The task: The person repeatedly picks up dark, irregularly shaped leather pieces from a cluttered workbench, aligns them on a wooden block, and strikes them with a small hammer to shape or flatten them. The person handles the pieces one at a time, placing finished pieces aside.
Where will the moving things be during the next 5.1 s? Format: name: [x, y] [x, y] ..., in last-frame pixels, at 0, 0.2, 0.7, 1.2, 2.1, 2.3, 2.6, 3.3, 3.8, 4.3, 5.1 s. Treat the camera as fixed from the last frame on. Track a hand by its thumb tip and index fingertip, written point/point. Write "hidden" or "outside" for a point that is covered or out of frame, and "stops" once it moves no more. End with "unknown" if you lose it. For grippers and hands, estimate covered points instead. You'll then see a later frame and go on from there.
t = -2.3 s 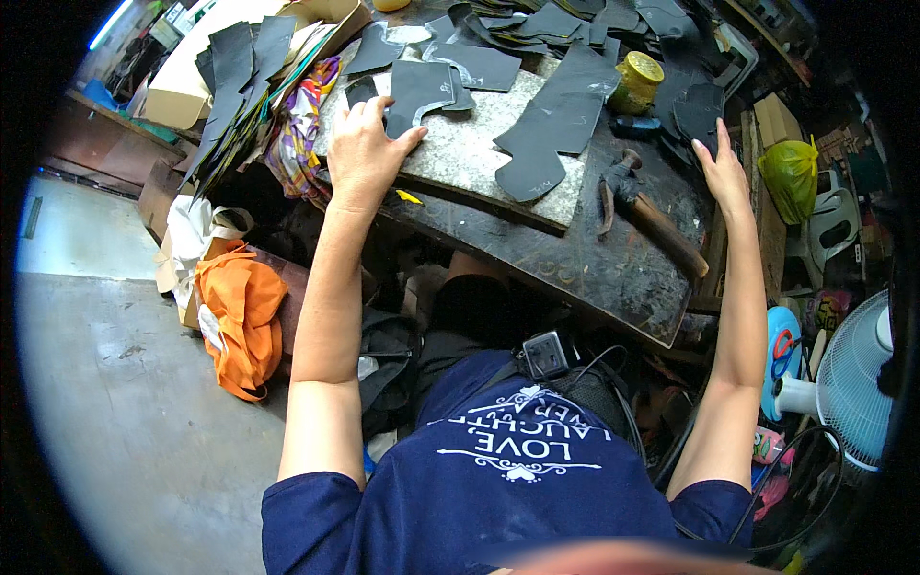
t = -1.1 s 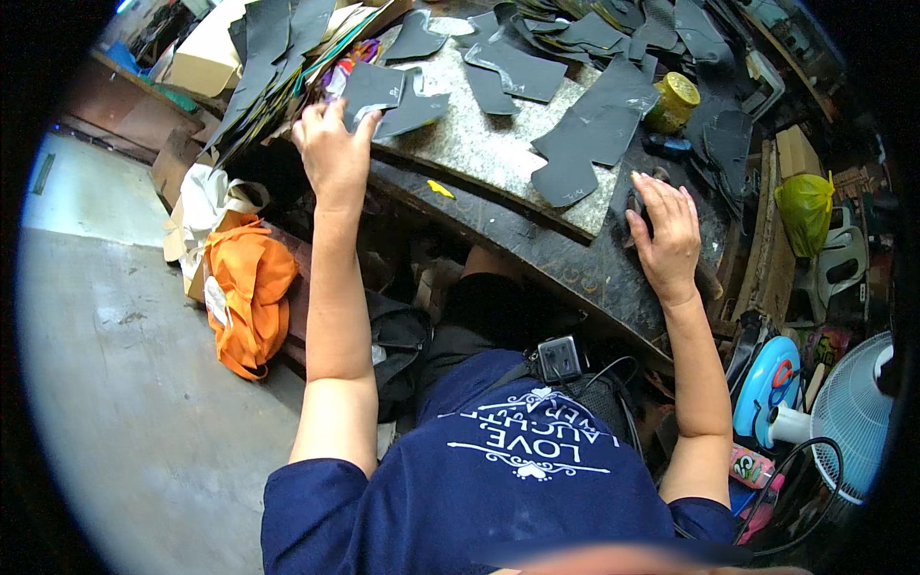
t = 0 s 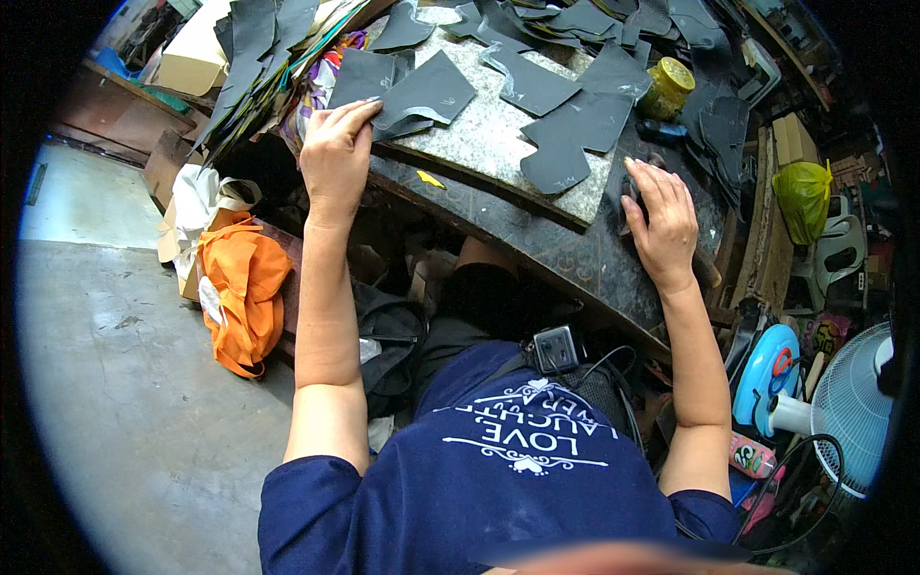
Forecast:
small curved dark leather piece: hidden hidden [505, 25] [497, 21] [481, 41] [493, 45] [518, 43] [534, 62] stops
dark L-shaped leather piece: [401, 27] [401, 27] [401, 27] [401, 27] [442, 20] [397, 24] [397, 24] [382, 26] [483, 33] [675, 103] [700, 181]
dark L-shaped leather piece: hidden hidden [488, 2] [488, 2] [488, 2] [488, 2] [488, 2] [468, 7] outside [706, 113] [649, 180]
left hand: [367, 122]/[377, 102] [353, 133]/[365, 109] [534, 114]/[527, 92] [507, 70]/[508, 57] [450, 5]/outside [468, 63]/[474, 39] [485, 61]/[466, 55] [436, 31]/[433, 21] [418, 2]/[412, 2] [596, 132]/[620, 105] [587, 99]/[551, 74]

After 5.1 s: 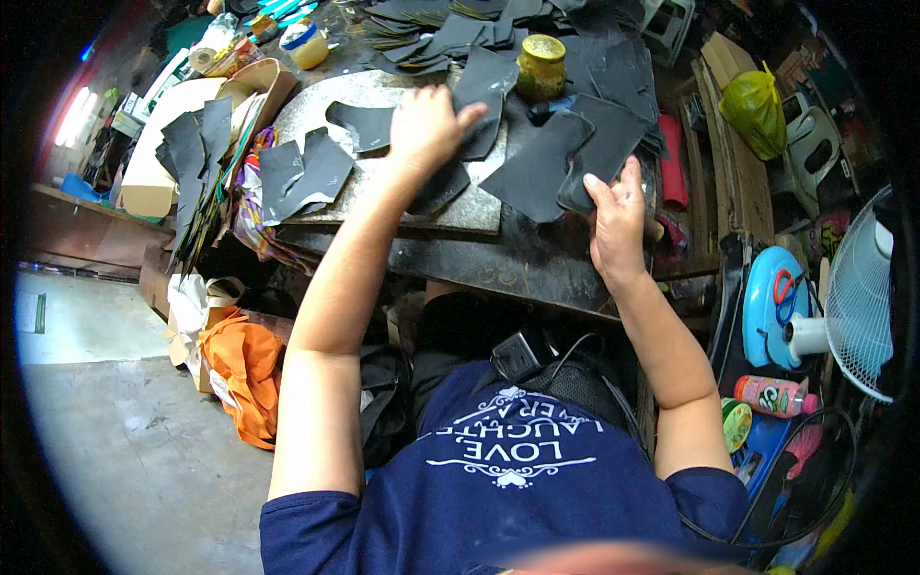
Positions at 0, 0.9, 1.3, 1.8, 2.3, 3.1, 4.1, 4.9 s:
long notched dark leather piece: [476, 118] [387, 99] stops
dark L-shaped leather piece: [604, 144] [588, 144] [559, 124] [473, 126] [486, 124] stops
dark L-shaped leather piece: [538, 168] [526, 178] [447, 186] [442, 189] [405, 179] stops
dark L-shaped leather piece: hidden hidden hidden hidden [618, 88] [616, 115] [544, 213] [544, 213]
left hand: [480, 111]/[443, 101] [490, 136]/[464, 94] [428, 179]/[431, 142] [416, 192]/[435, 166] [429, 192]/[422, 178] [432, 192]/[425, 182] [410, 183]/[402, 166] [424, 210]/[404, 179]
right hand: [590, 174]/[605, 139] [572, 177]/[586, 141] [582, 150]/[577, 120] [497, 100]/[471, 70] [613, 102]/[627, 85] [638, 136]/[629, 112] [620, 136]/[639, 116] [636, 141]/[642, 124]

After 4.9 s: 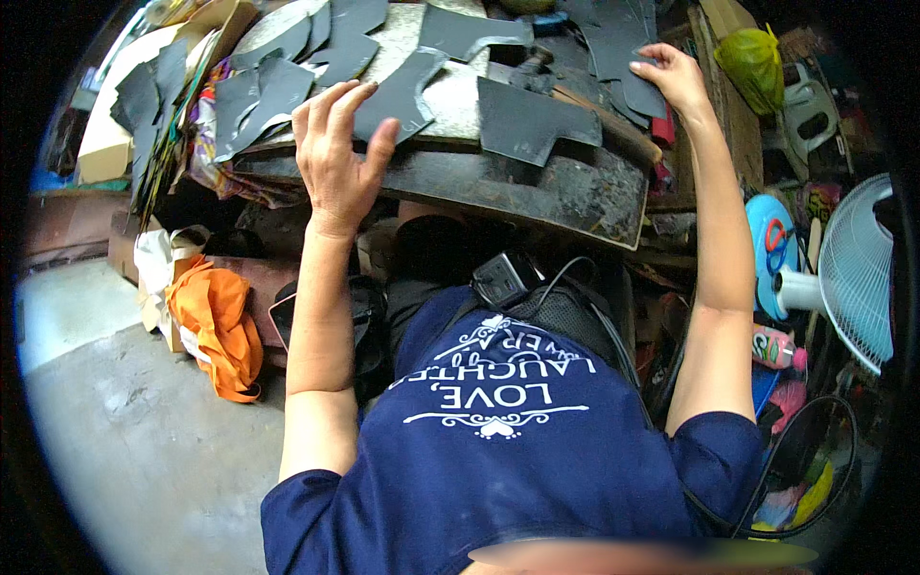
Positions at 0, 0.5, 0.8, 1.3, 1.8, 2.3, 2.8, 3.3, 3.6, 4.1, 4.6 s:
dark L-shaped leather piece: [464, 33] [464, 33] [503, 39] outside [500, 162] [498, 171] [500, 176] [500, 184] [500, 188] [514, 176] [509, 181]
long notched dark leather piece: [632, 57] [691, 51] [659, 61] [640, 64] [586, 55] [568, 60] [564, 60] [548, 57] [547, 67] [539, 58] [536, 57]
left hand: [392, 119]/[370, 87] [446, 83]/[438, 55] [475, 45]/[495, 17] outside [499, 117]/[511, 89] [500, 121]/[516, 92] [496, 107]/[509, 92] [516, 77]/[505, 96] [515, 74]/[522, 92] [520, 107]/[521, 83] [522, 122]/[523, 88]
right hand: [628, 66]/[635, 51] [691, 62]/[689, 53] [661, 70]/[661, 55] [636, 75]/[643, 62] [584, 71]/[592, 45] [565, 76]/[576, 37] [561, 72]/[570, 43] [555, 92]/[544, 66] [539, 96]/[548, 66] [554, 89]/[562, 54] [544, 73]/[556, 40]

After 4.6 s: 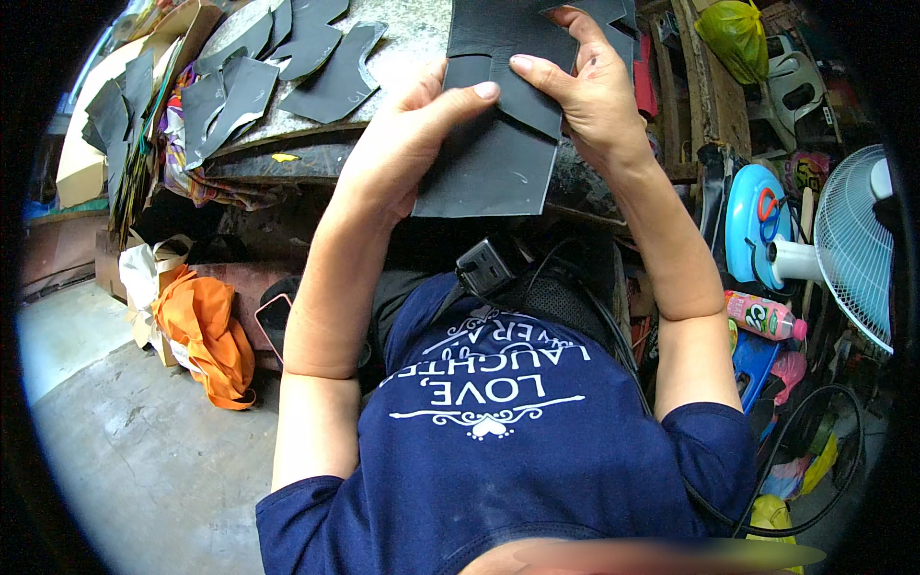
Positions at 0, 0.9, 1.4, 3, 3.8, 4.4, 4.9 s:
dark L-shaped leather piece: [486, 161] [367, 152] [381, 149] [394, 137] stops
dark L-shaped leather piece: [492, 100] [492, 100] [564, 9] [580, 22] [532, 73] stops
long notched dark leather piece: [506, 29] [351, 27] [408, 55] [421, 38] stops
long dark leather piece with rounded end: hidden hidden hidden hidden outside [558, 46] [558, 46]
dark leather piece with yellow backing: hidden hidden hidden hidden [584, 12] [585, 7] outside
left hand: [494, 96]/[495, 62] [354, 87]/[363, 75] [381, 116]/[360, 69] [373, 121]/[370, 72] [365, 121]/[369, 83] stops
right hand: [516, 45]/[527, 11] [504, 107]/[501, 39] [598, 51]/[597, 26] [602, 50]/[611, 32] outside [592, 16]/[581, 1] outside

